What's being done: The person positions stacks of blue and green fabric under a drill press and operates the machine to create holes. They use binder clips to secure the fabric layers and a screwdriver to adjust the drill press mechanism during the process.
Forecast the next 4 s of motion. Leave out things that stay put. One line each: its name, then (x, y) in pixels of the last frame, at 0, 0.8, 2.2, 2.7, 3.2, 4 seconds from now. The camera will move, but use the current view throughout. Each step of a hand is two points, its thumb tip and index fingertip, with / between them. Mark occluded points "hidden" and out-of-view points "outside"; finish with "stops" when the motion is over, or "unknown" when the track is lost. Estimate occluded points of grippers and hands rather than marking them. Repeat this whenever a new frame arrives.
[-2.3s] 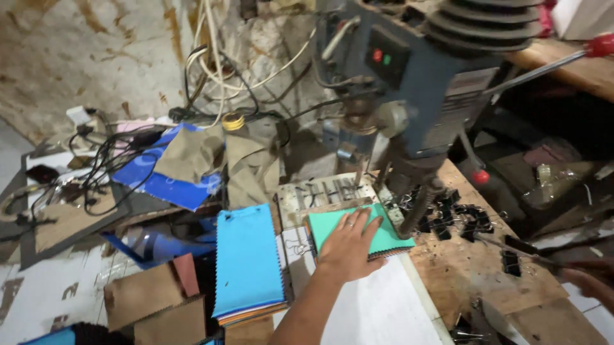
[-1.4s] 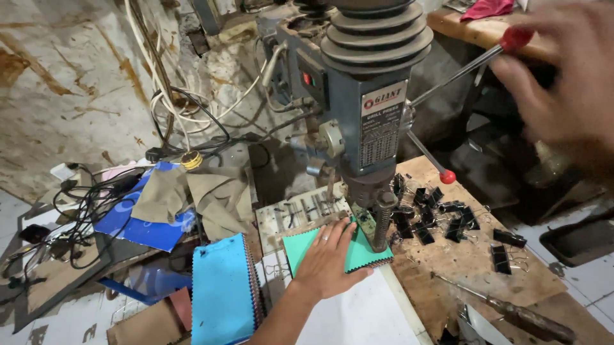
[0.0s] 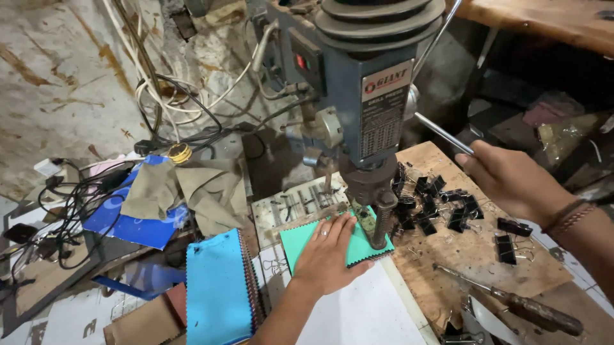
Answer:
drill press feed handle with red knobs: (434, 127) (423, 128) (418, 112) (472, 73) (489, 63) (434, 91)
left hand: (373, 262)/(354, 217) (372, 263)/(354, 218) (371, 262)/(353, 221) (481, 127)/(473, 63) (449, 128)/(473, 60) (358, 243)/(349, 218)
right hand: (459, 160)/(488, 174) (434, 157)/(449, 172) (413, 155)/(424, 149) (435, 151)/(433, 145) outside (451, 81)/(473, 111)

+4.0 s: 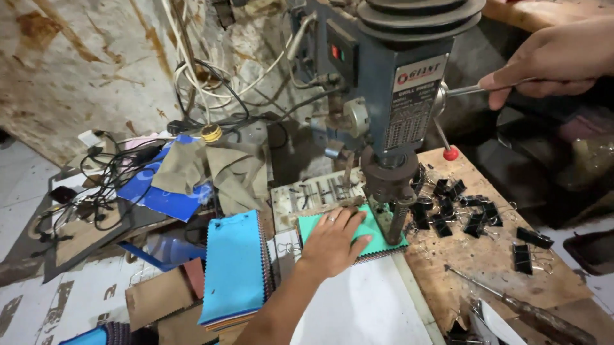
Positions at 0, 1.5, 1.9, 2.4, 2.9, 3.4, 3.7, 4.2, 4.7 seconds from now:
drill press feed handle with red knobs: (462, 91) (467, 98) (464, 98) (462, 102) (460, 104) (459, 105) (458, 107) stops
right hand: (481, 81)/(501, 113) (486, 89)/(508, 119) (479, 101)/(506, 122) (477, 103)/(501, 130) (477, 105)/(507, 138) (476, 108)/(497, 140) (476, 111)/(492, 139) (479, 114)/(492, 143) (479, 116)/(490, 144)

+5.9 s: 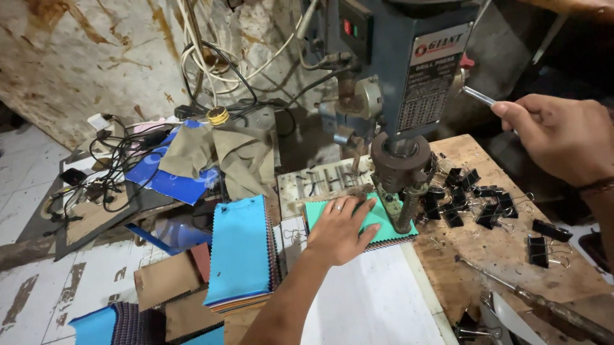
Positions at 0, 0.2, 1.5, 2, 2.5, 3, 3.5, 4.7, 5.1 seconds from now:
drill press feed handle with red knobs: (479, 97) (479, 97) (485, 104) (486, 106) (484, 109) stops
right hand: (499, 105)/(508, 131) (500, 105)/(508, 132) (490, 118)/(505, 135) (489, 118)/(503, 133) (485, 120)/(498, 138) (480, 122)/(493, 141) (481, 121)/(492, 142) (484, 123)/(506, 151) (483, 123)/(505, 151)

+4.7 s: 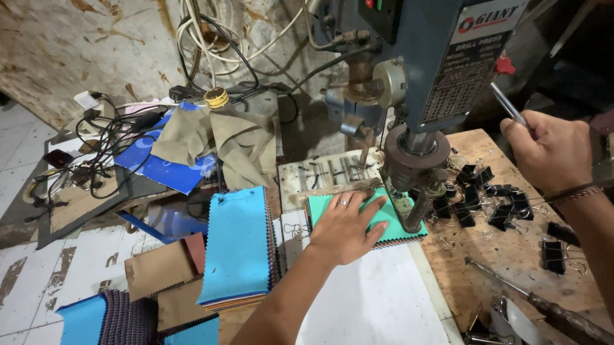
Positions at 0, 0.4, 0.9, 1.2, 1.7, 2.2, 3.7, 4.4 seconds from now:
right hand: (508, 118)/(530, 150) (506, 118)/(529, 150) (507, 120)/(525, 149) (503, 120)/(526, 149) (505, 119)/(521, 150) (505, 120)/(517, 151) (502, 119)/(516, 150) (495, 116)/(515, 150)

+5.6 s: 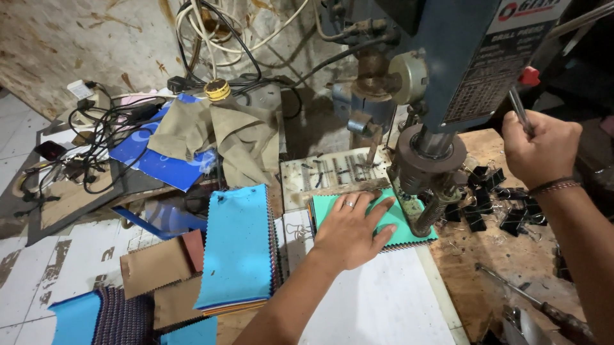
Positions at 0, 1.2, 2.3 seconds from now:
right hand: (512, 113)/(528, 150) (506, 113)/(520, 144) (504, 122)/(518, 133)

